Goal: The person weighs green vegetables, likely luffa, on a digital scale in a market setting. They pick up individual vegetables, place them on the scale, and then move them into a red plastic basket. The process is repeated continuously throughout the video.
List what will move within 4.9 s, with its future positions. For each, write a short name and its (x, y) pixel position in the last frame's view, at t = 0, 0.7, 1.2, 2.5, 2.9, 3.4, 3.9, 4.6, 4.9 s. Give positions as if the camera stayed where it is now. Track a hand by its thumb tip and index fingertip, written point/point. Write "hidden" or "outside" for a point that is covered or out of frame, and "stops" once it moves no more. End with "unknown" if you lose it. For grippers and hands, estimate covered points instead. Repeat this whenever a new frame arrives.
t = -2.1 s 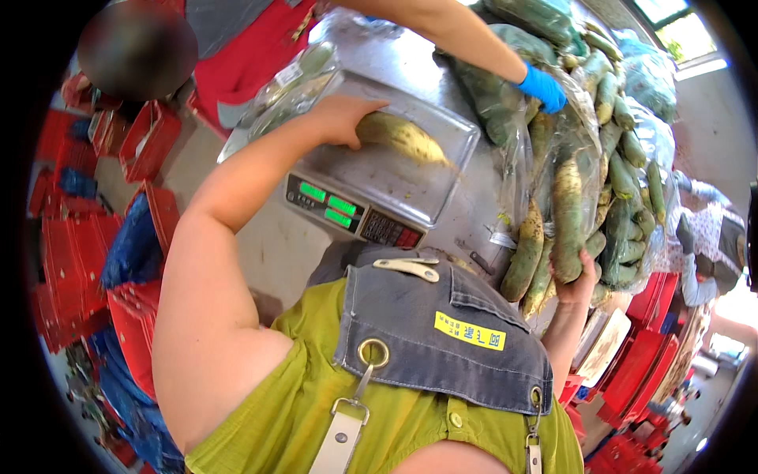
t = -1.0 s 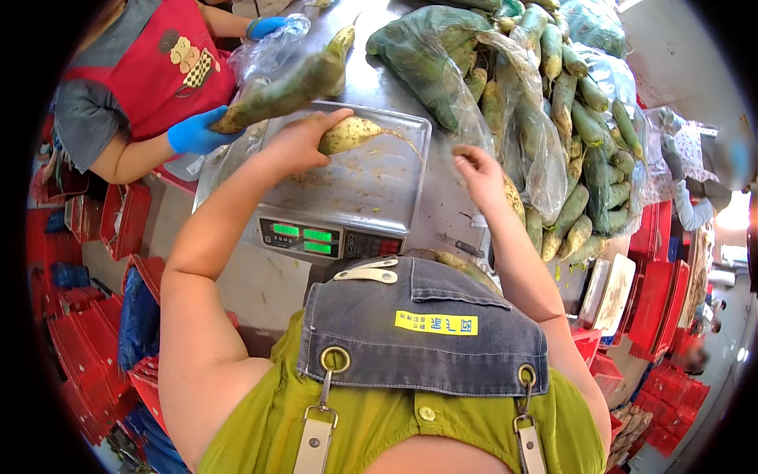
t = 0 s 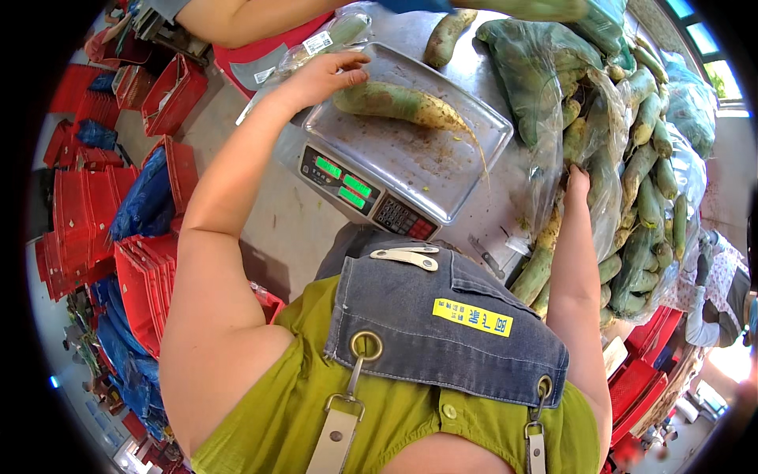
green radish with long thin root: (397, 104) (422, 109) (545, 244) (499, 237) stops
green radish with mottled yellow tip: hidden (573, 183) (589, 223) (402, 118) (418, 120) (477, 168) (543, 254) stops
large long green radish: hidden hidden hidden (579, 246) (562, 223) (569, 251) (512, 116) (435, 149) (427, 127)
left hand: (363, 77)/(366, 61) (387, 136)/(401, 96) (552, 237)/(555, 228) (346, 100)/(350, 85) (381, 135)/(410, 94) (459, 181)/(488, 150) (496, 138)/(527, 100) (390, 154)/(467, 124) (389, 129)/(439, 106)
right hand: (568, 161)/(571, 165) (587, 190)/(574, 188) (586, 258)/(576, 246) (574, 274)/(561, 254) (538, 277)/(527, 253) (520, 313)/(536, 284) (447, 232)/(490, 193) (514, 191)/(509, 191) (524, 283)/(552, 280)

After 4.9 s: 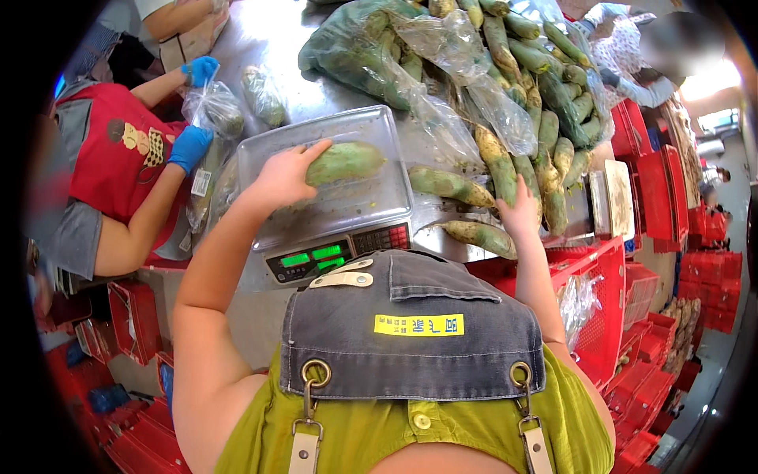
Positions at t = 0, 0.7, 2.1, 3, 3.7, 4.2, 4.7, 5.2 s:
large long green radish: (332, 165) (291, 78) (291, 78) (291, 78) (291, 78) (291, 78) (291, 78) hidden
thick green radish with thin root: hidden hidden (407, 63) (424, 92) (384, 126) (313, 168) (313, 168) (305, 132)
left hand: (308, 192)/(325, 143) (265, 165)/(258, 150) (379, 123)/(365, 103) (434, 91)/(431, 86) (363, 157)/(352, 115) (289, 149)/(281, 138) (274, 126)/(272, 144) (296, 170)/(272, 144)
right hand: (503, 200)/(521, 177) (498, 139)/(499, 134) (393, 83)/(409, 84) (463, 152)/(462, 135) (528, 119)/(547, 96) (515, 106)/(518, 90) (509, 122)/(509, 108) (483, 120)/(481, 110)

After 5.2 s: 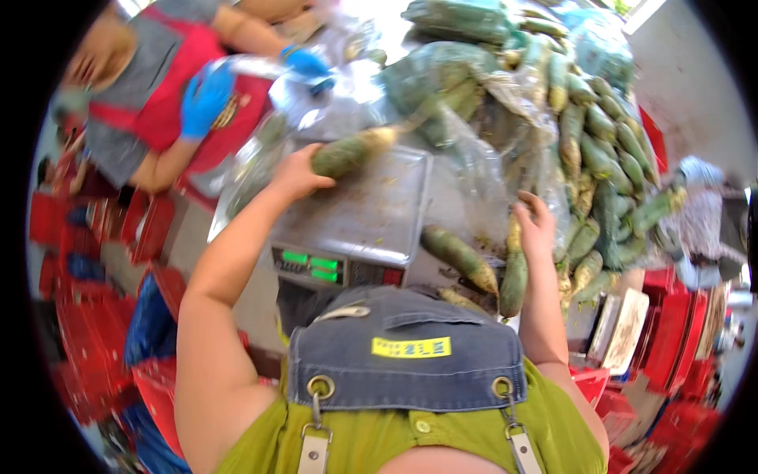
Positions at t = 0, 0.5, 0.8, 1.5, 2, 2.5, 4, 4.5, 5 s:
thick green radish with thin root: (352, 152) (351, 105) (337, 107) stops
slender curved green radish: hidden hidden (467, 104) (511, 162) (380, 144) (338, 192) (357, 199) (492, 229) (492, 229)
long dirt-speckled green radish: hidden hidden hidden hidden hidden hidden (488, 122) (523, 174) (452, 159)
left hand: (329, 182)/(320, 149) (346, 91)/(342, 95) (434, 145)/(435, 134) (467, 166)/(474, 174) (376, 174)/(370, 139) (291, 140)/(297, 133) (318, 220)/(320, 181) (500, 183)/(504, 178) (453, 142)/(463, 144)
right hand: (518, 207)/(521, 196) (448, 104)/(460, 108) (426, 108)/(463, 103) (530, 211)/(527, 173) (462, 238)/(461, 228) (483, 243)/(484, 236) (477, 133)/(506, 125) (567, 228)/(541, 208) (479, 234)/(480, 237)

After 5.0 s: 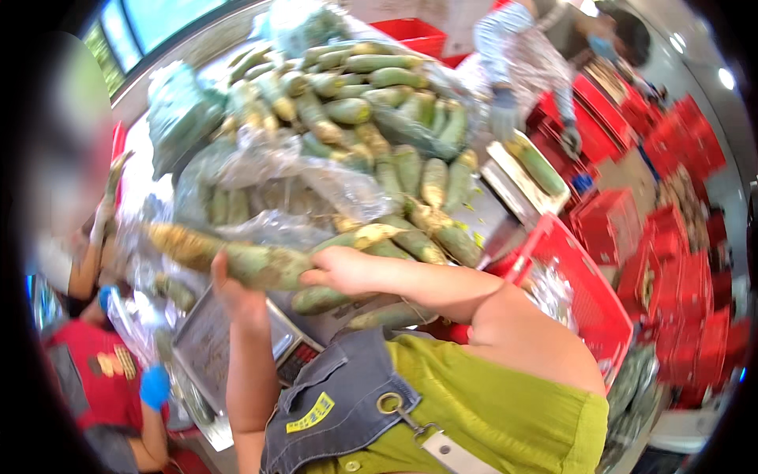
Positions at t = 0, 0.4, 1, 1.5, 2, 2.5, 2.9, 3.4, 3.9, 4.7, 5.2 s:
long dirt-speckled green radish: (237, 258) (224, 264) (220, 320) (219, 331) (214, 339) (168, 288) (165, 239) (152, 252) (152, 252) hidden hidden
stout green radish: hidden hidden hidden hidden hidden (240, 204) (241, 198) (241, 239) (190, 305) (208, 315) hidden
left hand: (222, 252)/(234, 241) (235, 259)/(213, 249) (226, 341)/(212, 321) (194, 344)/(196, 337) (203, 365)/(186, 350) (177, 303)/(181, 300) (177, 253)/(169, 248) (246, 241)/(256, 230) (185, 290)/(194, 281) (212, 333)/(207, 309) (340, 289)/(340, 262)
right hand: (305, 279)/(316, 276) (304, 287)/(312, 285) (325, 237)/(337, 240) (348, 236)/(349, 231) (340, 231)/(341, 225) (290, 201)/(287, 198) (239, 218)/(254, 213) (286, 248)/(275, 252) (263, 313)/(270, 324) (363, 234)/(365, 205) (441, 271)/(445, 266)

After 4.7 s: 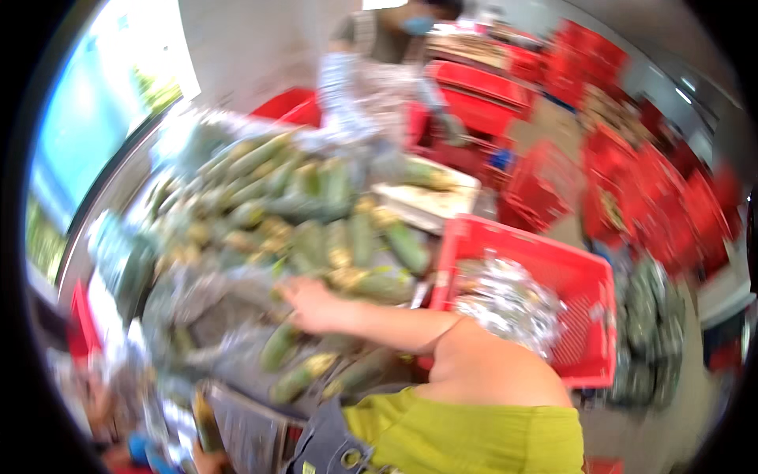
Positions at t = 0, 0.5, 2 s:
stout green radish: (207, 427) hidden (247, 473)
left hand: (219, 441)/(206, 423) (298, 366)/(288, 344) (272, 425)/(266, 419)
right hand: (293, 313)/(284, 288) (378, 313)/(382, 306) (362, 338)/(361, 333)

